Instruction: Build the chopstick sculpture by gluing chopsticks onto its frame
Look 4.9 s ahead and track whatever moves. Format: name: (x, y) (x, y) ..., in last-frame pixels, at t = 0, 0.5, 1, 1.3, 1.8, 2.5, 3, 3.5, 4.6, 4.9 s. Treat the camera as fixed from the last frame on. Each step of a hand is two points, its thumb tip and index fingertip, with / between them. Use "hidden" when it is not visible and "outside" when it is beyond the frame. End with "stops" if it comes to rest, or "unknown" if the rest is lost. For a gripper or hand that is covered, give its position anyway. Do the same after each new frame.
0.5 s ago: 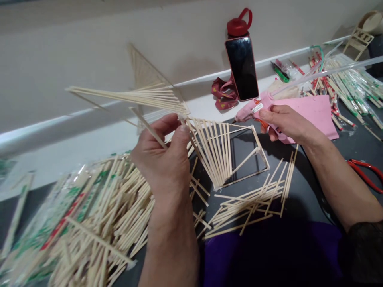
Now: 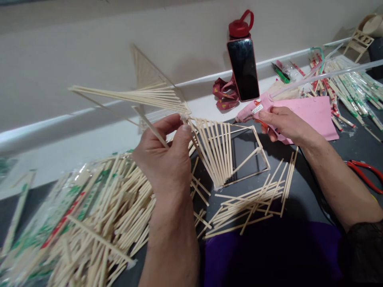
pink hot glue gun: (260, 108) (262, 109) (263, 108) (263, 108) (265, 109) (363, 62) hidden hidden hidden hidden
single wooden chopstick: hidden hidden hidden (161, 134) (162, 134) (218, 120) (261, 116) (258, 112) (210, 97) (206, 106)
right hand: (175, 115)/(185, 129) (176, 116)/(187, 130) (177, 117)/(185, 128) (175, 117)/(185, 129) (177, 120)/(185, 131) (207, 92)/(192, 114) (211, 105)/(196, 140) (200, 114)/(203, 149) (212, 116)/(195, 140) (199, 126)/(194, 153)

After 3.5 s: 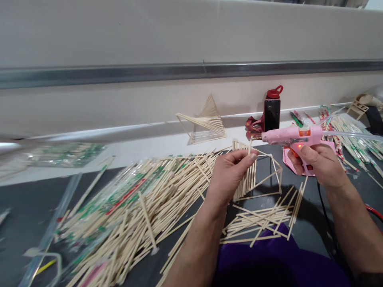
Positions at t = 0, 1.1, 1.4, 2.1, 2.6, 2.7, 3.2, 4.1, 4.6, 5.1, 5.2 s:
pink hot glue gun: (299, 140) (278, 141) (268, 144) (347, 154) (359, 167) (360, 168) (370, 169) (379, 171) (368, 169) (347, 171) (332, 171)
single wooden chopstick: (249, 152) (223, 141) (221, 145) (229, 153) (238, 166) (240, 166) (242, 167) (247, 169) (244, 166) (249, 166) (257, 171)
left hand: (182, 156)/(182, 158) (163, 145)/(163, 145) (157, 142)/(158, 143) (169, 144)/(170, 145) (180, 149)/(180, 149) (181, 150)/(181, 149) (181, 151)/(181, 150) (184, 152)/(183, 150) (185, 152)/(186, 151) (183, 152)/(183, 151) (188, 154)/(187, 153)
right hand: (218, 148)/(217, 168) (224, 150)/(214, 161) (218, 154)/(212, 169) (245, 142)/(236, 147) (236, 159)/(236, 154) (236, 163)/(235, 155) (240, 169)/(238, 155) (241, 161)/(242, 155) (242, 163)/(243, 156) (241, 159)/(240, 158) (231, 160)/(228, 160)

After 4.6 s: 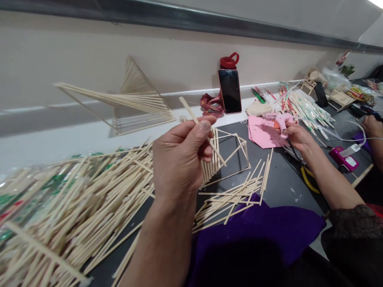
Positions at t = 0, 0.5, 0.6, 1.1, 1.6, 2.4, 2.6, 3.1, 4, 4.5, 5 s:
pink hot glue gun: (282, 122) (271, 127) (226, 115) stops
single wooden chopstick: (203, 132) (207, 131) (214, 134) (220, 123) (219, 111) (205, 126) (206, 125) (200, 124) (200, 143) stops
left hand: (139, 125)/(140, 124) (137, 125)/(138, 126) (143, 127)/(144, 128) (144, 124)/(146, 126) (98, 117)/(99, 116) (123, 121)/(117, 114) (113, 117)/(100, 105) (139, 146)/(141, 139) (143, 162)/(154, 154) (146, 157)/(152, 154) (147, 155)/(152, 152)
right hand: (204, 136)/(205, 130) (203, 133)/(202, 133) (194, 132)/(192, 134) (136, 144)/(143, 147) (143, 122)/(153, 123) (138, 126)/(145, 126) (138, 123)/(146, 122) (128, 124)/(133, 127) (148, 123)/(148, 125) (144, 130)/(141, 133) (145, 133)/(141, 135)

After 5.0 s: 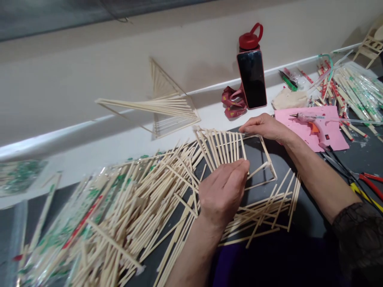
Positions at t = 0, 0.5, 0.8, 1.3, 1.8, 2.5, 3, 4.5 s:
single wooden chopstick: (244, 151) (245, 150) (245, 149) (245, 149) (246, 148) (247, 147) (247, 149) (242, 141)
left hand: (168, 169)/(174, 167) (167, 169)/(174, 166) (167, 170)/(175, 167) (168, 170)/(173, 169) (166, 172)/(172, 169) (166, 173)/(172, 172) (164, 176)/(171, 175) (164, 181)/(171, 176)

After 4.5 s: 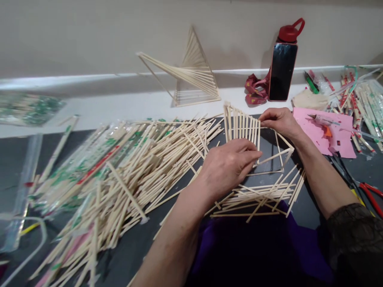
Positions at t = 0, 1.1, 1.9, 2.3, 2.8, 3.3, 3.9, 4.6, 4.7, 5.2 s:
single wooden chopstick: (259, 141) (262, 141) (264, 141) (262, 142) (262, 145) (266, 145) (306, 160) stops
left hand: (179, 161)/(185, 159) (182, 167)/(184, 161) (183, 166)/(185, 160) (182, 166)/(183, 162) (172, 155)/(176, 154) (176, 168)/(186, 171) (178, 163)/(182, 165) (183, 161)/(187, 164) stops
right hand: (183, 127)/(182, 127) (183, 127)/(180, 126) (182, 124)/(182, 129) (181, 124)/(183, 131) (182, 122)/(181, 128) (182, 123)/(183, 130) (207, 97)/(208, 108) (195, 134)/(196, 135) (193, 133)/(194, 134) (207, 103)/(207, 108)

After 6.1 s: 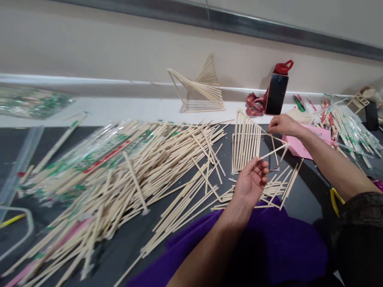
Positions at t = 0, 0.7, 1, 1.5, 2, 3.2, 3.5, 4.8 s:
partly built chopstick sculpture frame: (257, 144) (257, 144) (257, 144) (253, 143) (260, 153) (254, 167) (252, 165) (256, 166)
left hand: (182, 159)/(184, 163) (180, 159)/(184, 163) (180, 159)/(185, 162) (175, 158)/(185, 164) (191, 177)/(195, 178) (185, 149)/(186, 150) stops
right hand: (192, 134)/(192, 135) (214, 129)/(215, 133) (209, 164)/(211, 167) (181, 163)/(181, 156) (191, 152)/(188, 156) (193, 162)/(194, 164) (194, 162)/(195, 163) (205, 157)/(204, 162)

